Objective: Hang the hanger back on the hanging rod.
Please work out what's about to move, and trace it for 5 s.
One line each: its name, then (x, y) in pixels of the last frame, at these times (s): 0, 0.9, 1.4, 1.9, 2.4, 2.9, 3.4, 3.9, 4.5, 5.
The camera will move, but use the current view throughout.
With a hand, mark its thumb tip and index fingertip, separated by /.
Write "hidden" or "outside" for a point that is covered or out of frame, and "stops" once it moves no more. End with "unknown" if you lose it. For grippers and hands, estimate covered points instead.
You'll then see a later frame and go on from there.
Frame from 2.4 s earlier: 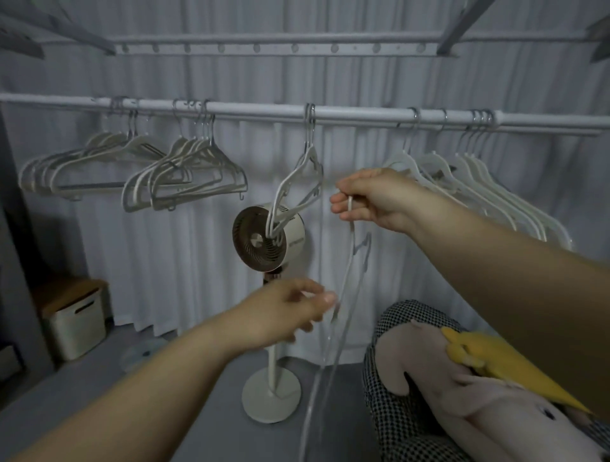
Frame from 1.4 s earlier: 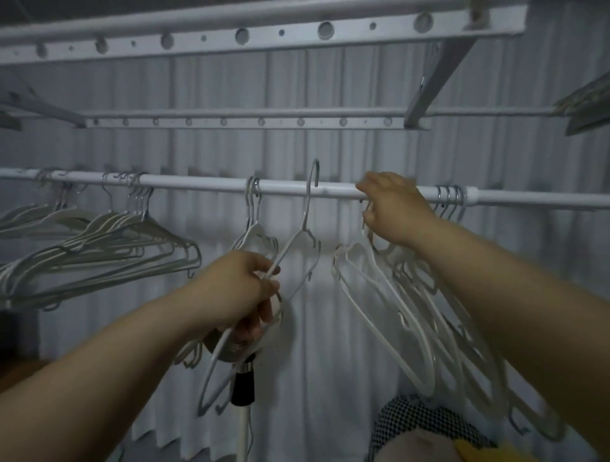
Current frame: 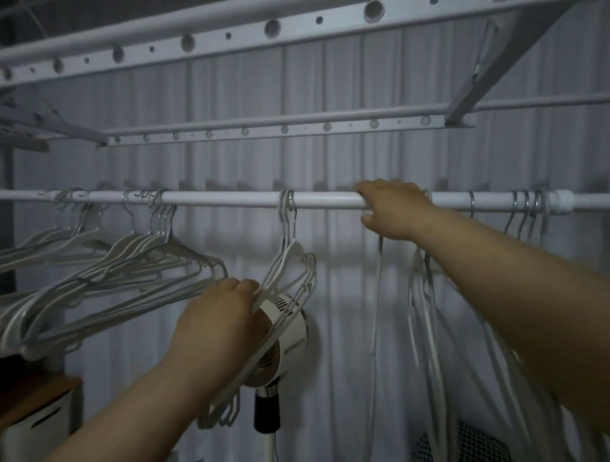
white wire hanger: (377, 319) (399, 345) stops
white plastic hanger with metal hook: (269, 314) (285, 304) (320, 317) (294, 396) outside outside outside outside (303, 313) (328, 305)
left hand: (268, 295)/(264, 270) (267, 272)/(259, 287) (299, 285)/(292, 292) (252, 371)/(255, 385) outside outside unknown
right hand: (360, 213)/(354, 189) (387, 212)/(368, 183) (391, 216)/(370, 186) (338, 261)/(320, 217) (266, 317)/(292, 336) outside (261, 445)/outside (375, 305)/(359, 306) (404, 223)/(389, 186) (394, 226)/(382, 187)

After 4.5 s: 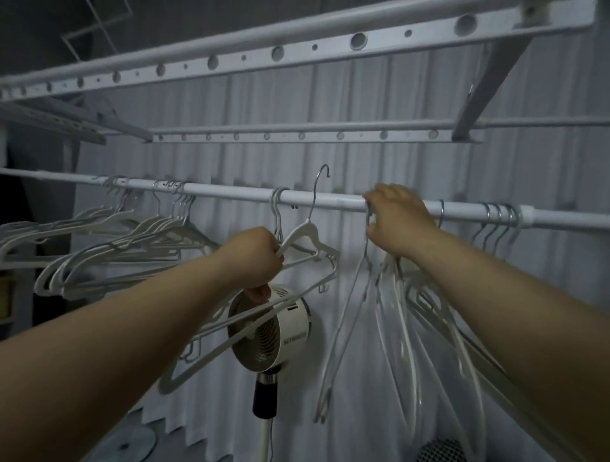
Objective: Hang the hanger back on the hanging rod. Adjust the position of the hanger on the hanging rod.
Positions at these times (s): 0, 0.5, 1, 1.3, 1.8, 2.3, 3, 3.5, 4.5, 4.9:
white plastic hanger with metal hook: (272, 291) (300, 288) (311, 299) (306, 300) hidden hidden hidden hidden hidden hidden
white wire hanger: (157, 262) (157, 262) (157, 262) (157, 262) (157, 262) (157, 262) (156, 253) (185, 248) (120, 337) (6, 415)
left hand: (279, 255)/(281, 262) (300, 263)/(304, 268) (313, 270)/(315, 272) (328, 261)/(318, 252) (188, 243)/(193, 249) (88, 259)/(93, 231) (108, 230)/(109, 242) (149, 225)/(153, 236) outside outside
right hand: (367, 223)/(360, 190) (360, 225)/(356, 191) (353, 227)/(351, 183) (352, 228)/(346, 190) (255, 193)/(254, 177) (220, 206)/(224, 182) (242, 202)/(249, 189) (250, 203)/(251, 184) (161, 241)/(169, 240) (71, 288)/(61, 296)

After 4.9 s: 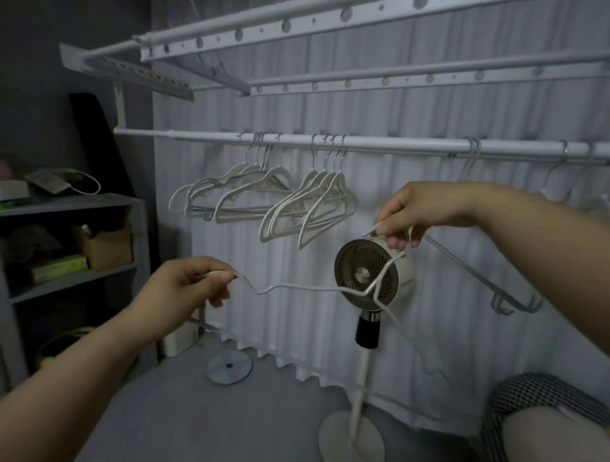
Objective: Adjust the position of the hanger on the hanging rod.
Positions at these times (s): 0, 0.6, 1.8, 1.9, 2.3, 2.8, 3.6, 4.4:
pair of white wire hangers: (472, 243) (472, 243) (472, 243) (472, 243) (472, 243) (472, 243) (427, 239) (469, 247)
white wire hanger: (348, 329) (390, 384) (381, 244) (392, 239) (410, 233) (415, 239) (397, 235) (455, 247)
left hand: (230, 274)/(241, 287) (320, 316)/(325, 306) (401, 204)/(403, 196) (410, 200)/(410, 191) (425, 193)/(423, 185) (432, 194)/(426, 188) (326, 204)/(325, 180) (321, 192)/(322, 190)
right hand: (373, 235)/(375, 241) (387, 240)/(390, 246) (472, 152)/(465, 144) (470, 156)/(464, 143) (461, 157)/(458, 136) (457, 158)/(456, 135) (421, 156)/(425, 137) (444, 159)/(437, 135)

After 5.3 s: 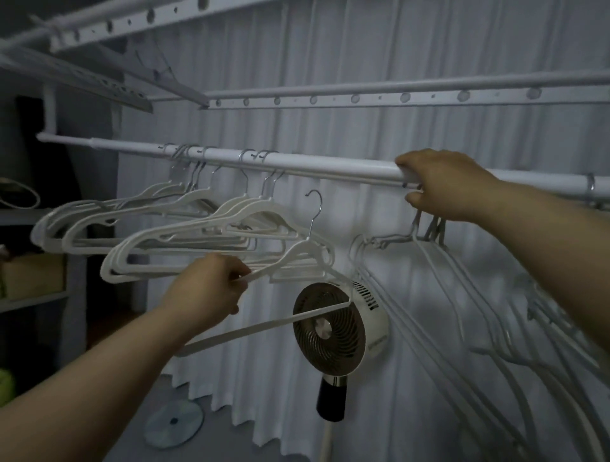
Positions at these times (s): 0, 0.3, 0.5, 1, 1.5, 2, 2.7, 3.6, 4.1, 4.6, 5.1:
pair of white wire hangers: (462, 329) (462, 329) (462, 329) (462, 329) (462, 329) (462, 329) (462, 329) (462, 329) (462, 329) (462, 329) (375, 311)
white wire hanger: (434, 329) (434, 329) (434, 329) (434, 329) (434, 329) (434, 329) (434, 329) (434, 329) (434, 329) (434, 329) (350, 302)
white plastic hanger with metal hook: (281, 295) (249, 314) (220, 336) outside outside outside (243, 402) (321, 275) (357, 298) (360, 301) (330, 284)
white plastic hanger with metal hook: (234, 243) (234, 243) (234, 243) (234, 243) (234, 243) (234, 243) (234, 243) (234, 243) (234, 243) (234, 243) (237, 255)
left hand: (244, 273)/(251, 272) (201, 293)/(213, 286) (150, 315)/(160, 319) outside outside/(2, 428) outside (243, 374)/(250, 375) (326, 238)/(326, 240) (358, 254)/(359, 266) (325, 225)/(317, 223) (221, 243)/(221, 230)
right hand: (403, 190)/(395, 159) (382, 188)/(372, 145) (317, 232)/(316, 183) (204, 270)/(201, 316) (174, 339)/(121, 343) (238, 270)/(213, 280) (305, 210)/(300, 218) (433, 181)/(436, 166) (436, 191)/(438, 157) (411, 181)/(423, 141) (357, 181)/(360, 157)

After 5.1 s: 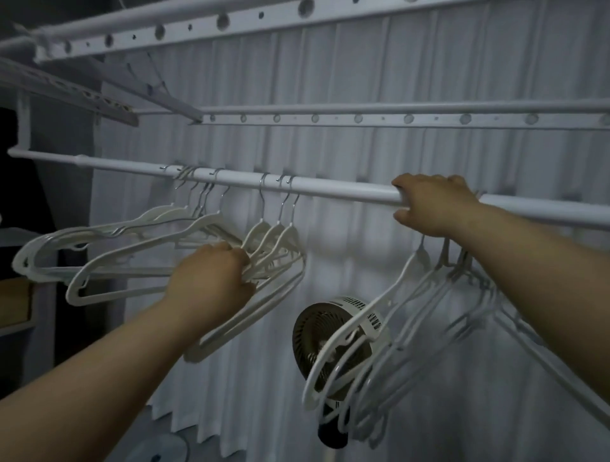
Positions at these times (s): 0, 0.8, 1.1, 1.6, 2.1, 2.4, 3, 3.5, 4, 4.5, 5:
pair of white wire hangers: (429, 348) (405, 357) (405, 357) (405, 357) (405, 357) (405, 357) (405, 357) (405, 357) (405, 357) (405, 357) (472, 348)
white wire hanger: (400, 338) (391, 347) (391, 347) (391, 347) (391, 347) (391, 347) (391, 347) (391, 347) (391, 347) (391, 347) (436, 348)
white plastic hanger with metal hook: (376, 319) (373, 331) (373, 331) (373, 331) (373, 331) (373, 331) (373, 331) (373, 331) (373, 331) (373, 331) (416, 343)
white plastic hanger with metal hook: (262, 286) (282, 278) (296, 293) (270, 364) (228, 437) outside (272, 409) (298, 332) (355, 303) (374, 321) (388, 329)
left hand: (255, 276)/(249, 260) (269, 256)/(266, 276) (285, 270)/(278, 287) (228, 331)/(226, 349) (134, 393)/(120, 412) (169, 381)/(183, 365) (280, 374)/(288, 365) (314, 279)/(325, 272) (378, 246)/(376, 252) (405, 254)/(388, 261) (275, 251)/(268, 223)
right hand: (392, 208)/(391, 182) (423, 210)/(397, 177) (430, 210)/(402, 176) (332, 252)/(324, 212) (270, 302)/(274, 315) (275, 317)/(274, 320) (298, 251)/(290, 255) (409, 201)/(408, 190) (432, 212)/(432, 184) (437, 213)/(437, 185) (391, 209)/(394, 177)

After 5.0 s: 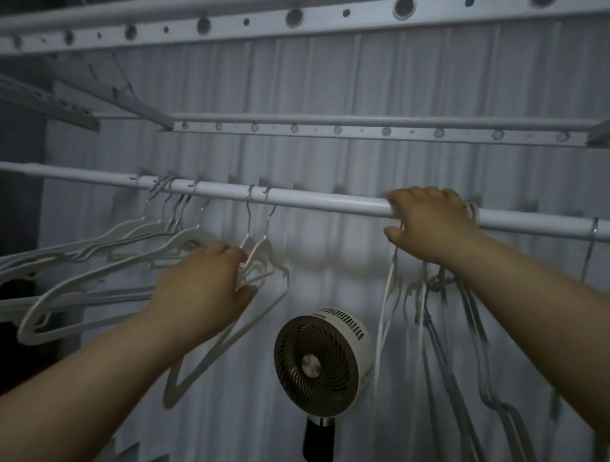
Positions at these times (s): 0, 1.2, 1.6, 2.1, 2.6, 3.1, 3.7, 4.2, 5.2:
pair of white wire hangers: (477, 367) (451, 374) stops
white plastic hanger with metal hook: (234, 310) (276, 299) (270, 296) (266, 361) outside outside (241, 438) (296, 315) (325, 331)
left hand: (265, 271)/(255, 239) (250, 292)/(255, 285) (245, 280)/(246, 287) (227, 326)/(226, 340) outside outside (228, 408)/(243, 416) (310, 273)/(318, 279) (339, 298)/(349, 295)
right hand: (381, 223)/(382, 190) (394, 227)/(394, 185) (350, 246)/(342, 206) (330, 264)/(324, 222) (185, 327)/(174, 343) (179, 316)/(146, 330) (293, 244)/(284, 252) (400, 215)/(405, 186) (396, 220)/(401, 195)

